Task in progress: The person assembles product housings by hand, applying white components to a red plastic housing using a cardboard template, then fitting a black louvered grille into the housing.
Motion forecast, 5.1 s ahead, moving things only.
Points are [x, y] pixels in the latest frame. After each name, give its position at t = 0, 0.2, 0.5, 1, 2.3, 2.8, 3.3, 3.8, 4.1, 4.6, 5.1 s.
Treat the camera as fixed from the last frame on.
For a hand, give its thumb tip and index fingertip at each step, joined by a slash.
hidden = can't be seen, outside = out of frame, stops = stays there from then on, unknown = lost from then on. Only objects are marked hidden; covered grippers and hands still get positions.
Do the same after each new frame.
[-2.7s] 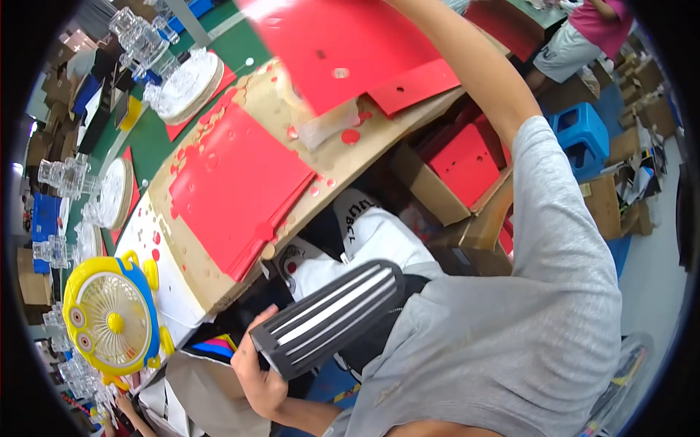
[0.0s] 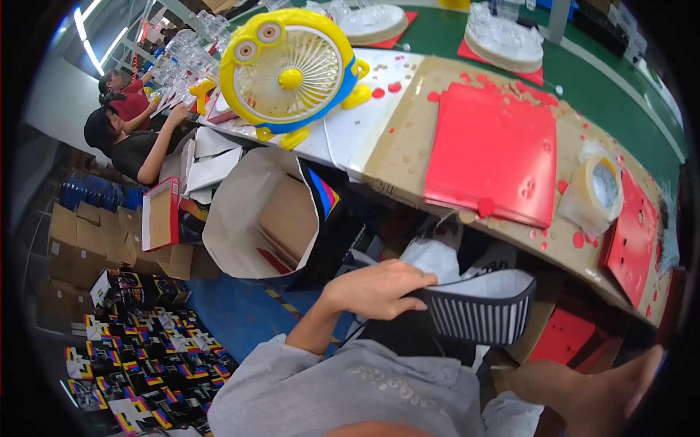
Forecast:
black foam sticker sheet with white stripes: [465, 308] [472, 299] [461, 258] [462, 280] [453, 285] [445, 272] [439, 274] [439, 259] stops
red cardboard panel: [494, 151] [494, 151] [494, 151] [494, 151] [494, 151] [494, 151] [494, 151] [494, 151] [494, 151] [505, 148] [510, 136]
left hand: [420, 310]/[426, 290] [428, 299]/[439, 273] [437, 254]/[445, 238] [445, 264]/[459, 246] [445, 274]/[455, 265] [428, 266]/[440, 253] [440, 225]/[459, 192] [454, 215]/[464, 175] [460, 216]/[467, 174] [453, 219]/[460, 175] [454, 214]/[457, 171]

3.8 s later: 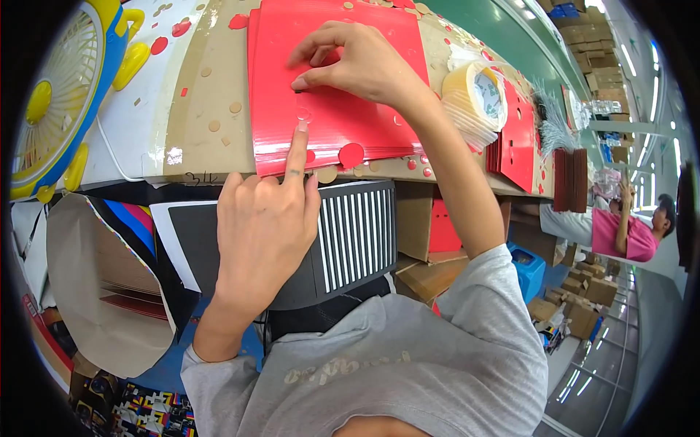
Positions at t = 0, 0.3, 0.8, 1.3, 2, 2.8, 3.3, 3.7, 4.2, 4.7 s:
black foam sticker sheet with white stripes: [312, 246] [312, 246] [312, 246] [312, 246] [312, 246] [351, 264] [345, 268] [347, 284] [343, 284] [329, 271]
red cardboard panel: [337, 98] [337, 98] [354, 67] [379, 57] [499, 92] [485, 121] [520, 135] stops
left hand: [305, 180]/[303, 122] [313, 178]/[308, 120] [304, 181]/[297, 122] [303, 176]/[292, 120] [296, 206]/[322, 147] [328, 213]/[307, 224] [321, 212]/[301, 235] [335, 228]/[321, 240] [328, 229]/[314, 244] [309, 201]/[300, 151]
right hand: [299, 78]/[300, 63] [356, 13]/outside [351, 6]/outside outside outside [507, 75]/[506, 80] [413, 242]/[423, 228] [365, 262]/[369, 258] [351, 267]/[356, 260] [354, 122]/[353, 114]

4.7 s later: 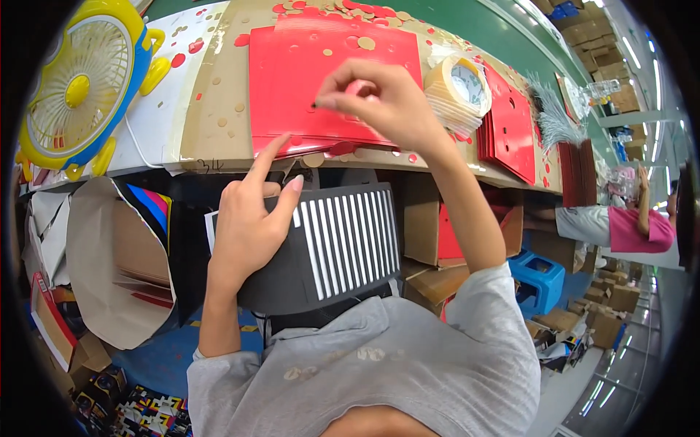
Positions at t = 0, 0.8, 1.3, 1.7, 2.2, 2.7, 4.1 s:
black foam sticker sheet with white stripes: [312, 249] [309, 221] [309, 221] [309, 221] [309, 221] [309, 221] [359, 244]
red cardboard panel: [334, 85] [334, 85] [334, 85] [334, 85] [349, 70] [365, 57] [488, 124]
left hand: [292, 181]/[285, 139] [322, 161]/[300, 117] [319, 161]/[299, 113] [324, 160]/[304, 114] [323, 159]/[303, 112] [318, 159]/[297, 108] [333, 198]/[306, 213]
right hand: [324, 109]/[325, 103] [312, 81]/[308, 80] [303, 84]/[301, 72] [359, 27]/[358, 14] [361, 5]/outside outside [492, 71]/[498, 72]

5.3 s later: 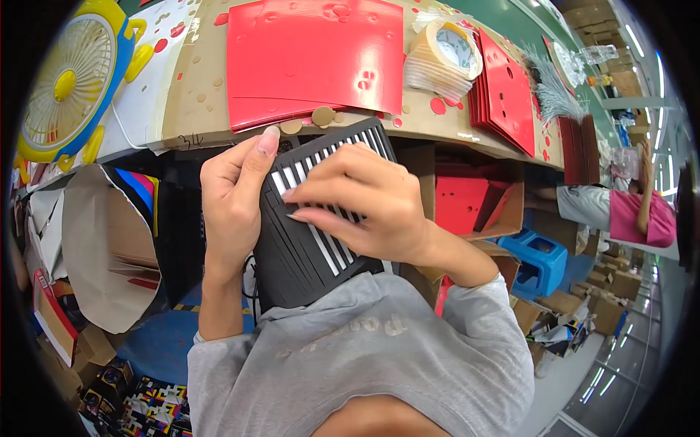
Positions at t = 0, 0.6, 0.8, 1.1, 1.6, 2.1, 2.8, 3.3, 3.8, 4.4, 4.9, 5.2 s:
black foam sticker sheet with white stripes: [312, 224] [290, 206] [283, 195] [283, 195] [283, 195] [283, 195] [283, 195] [299, 240] [307, 229] [340, 215] [298, 262] [290, 266]
red cardboard panel: [317, 55] [317, 55] [317, 55] [317, 55] [317, 55] [327, 49] [332, 25] [508, 41] [485, 92] [511, 91] stops
left hand: [271, 136]/[277, 173] [289, 133]/[270, 94] [295, 125]/[270, 83] [295, 128]/[273, 83] [295, 128]/[276, 83] [296, 128]/[275, 82] [290, 130]/[269, 81] [263, 188]/[243, 202] [280, 175]/[248, 196] [311, 137]/[288, 158] [271, 192]/[266, 217] [236, 192]/[252, 220]
right hand: [303, 212]/[300, 201] [301, 51]/[303, 43] [282, 45]/[283, 41] [281, 52]/[280, 50] [322, 5]/outside [333, 1]/outside outside outside [491, 42]/[489, 43] [389, 147]/[386, 122] [306, 262]/[300, 257] [290, 270]/[279, 269]

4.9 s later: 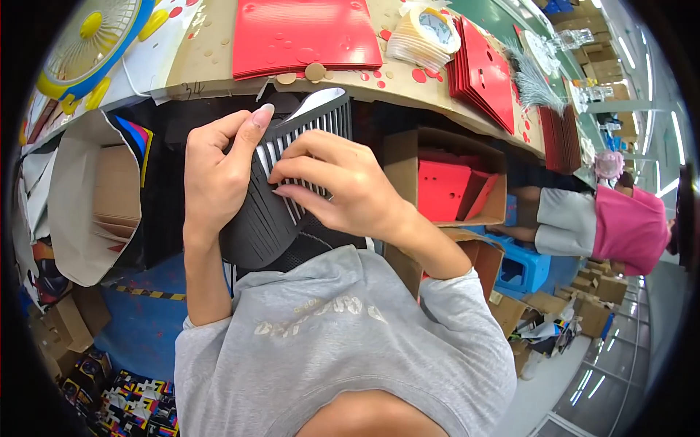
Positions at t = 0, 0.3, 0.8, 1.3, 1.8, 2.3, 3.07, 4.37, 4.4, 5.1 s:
black foam sticker sheet with white stripes: [279, 191] [271, 189] [275, 169] [199, 133] [199, 133] [199, 133] [199, 133] [276, 153] [282, 152] [298, 124]
red cardboard panel: [306, 33] [306, 33] [306, 33] [306, 33] [306, 33] [306, 33] [310, 22] [470, 81] [470, 82] [485, 64]
left hand: [263, 111]/[254, 143] [233, 107]/[241, 142] [266, 108]/[262, 83] [274, 95]/[272, 53] [274, 94]/[274, 56] [268, 92]/[270, 58] [268, 94]/[268, 61] [236, 97]/[219, 115] [242, 94]/[225, 112] [280, 61]/[266, 87]
right hand: [286, 190]/[282, 175] [270, 194]/[260, 181] [291, 67]/[294, 60] [271, 38]/[273, 38] [270, 39]/[273, 39] [291, 4]/outside outside [489, 38]/[484, 39] [485, 37]/[482, 39] [321, 123]/[314, 90]

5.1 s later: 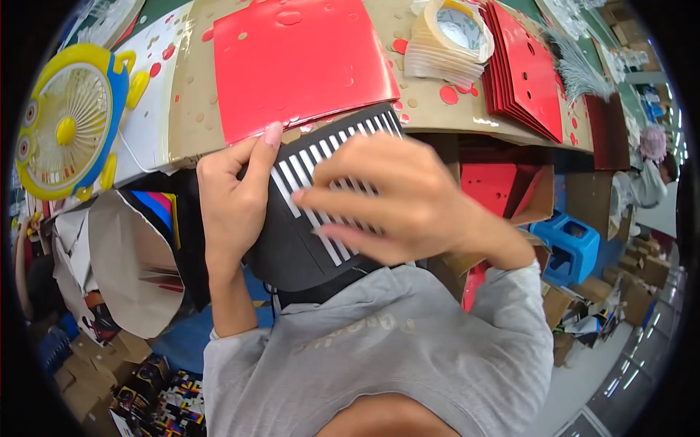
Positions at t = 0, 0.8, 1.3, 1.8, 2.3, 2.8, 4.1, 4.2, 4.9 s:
black foam sticker sheet with white stripes: [312, 213] [315, 211] [307, 228] [273, 204] [273, 204] [273, 204] [273, 204] [273, 204] [307, 240]
red cardboard panel: [301, 63] [301, 63] [301, 63] [301, 63] [301, 63] [310, 61] [293, 33] [293, 33] [474, 7]
left hand: [274, 133]/[269, 160] [260, 141]/[280, 161] [282, 167]/[267, 142] [288, 155]/[266, 108] [287, 150]/[267, 105] [288, 149]/[265, 104] [280, 150]/[259, 102] [278, 150]/[260, 104] [259, 215]/[267, 174]
right hand: [336, 212]/[317, 185] [307, 241]/[298, 227] [298, 178]/[305, 165] [258, 77]/[264, 71] [262, 80]/[269, 73] [289, 8]/outside outside outside outside

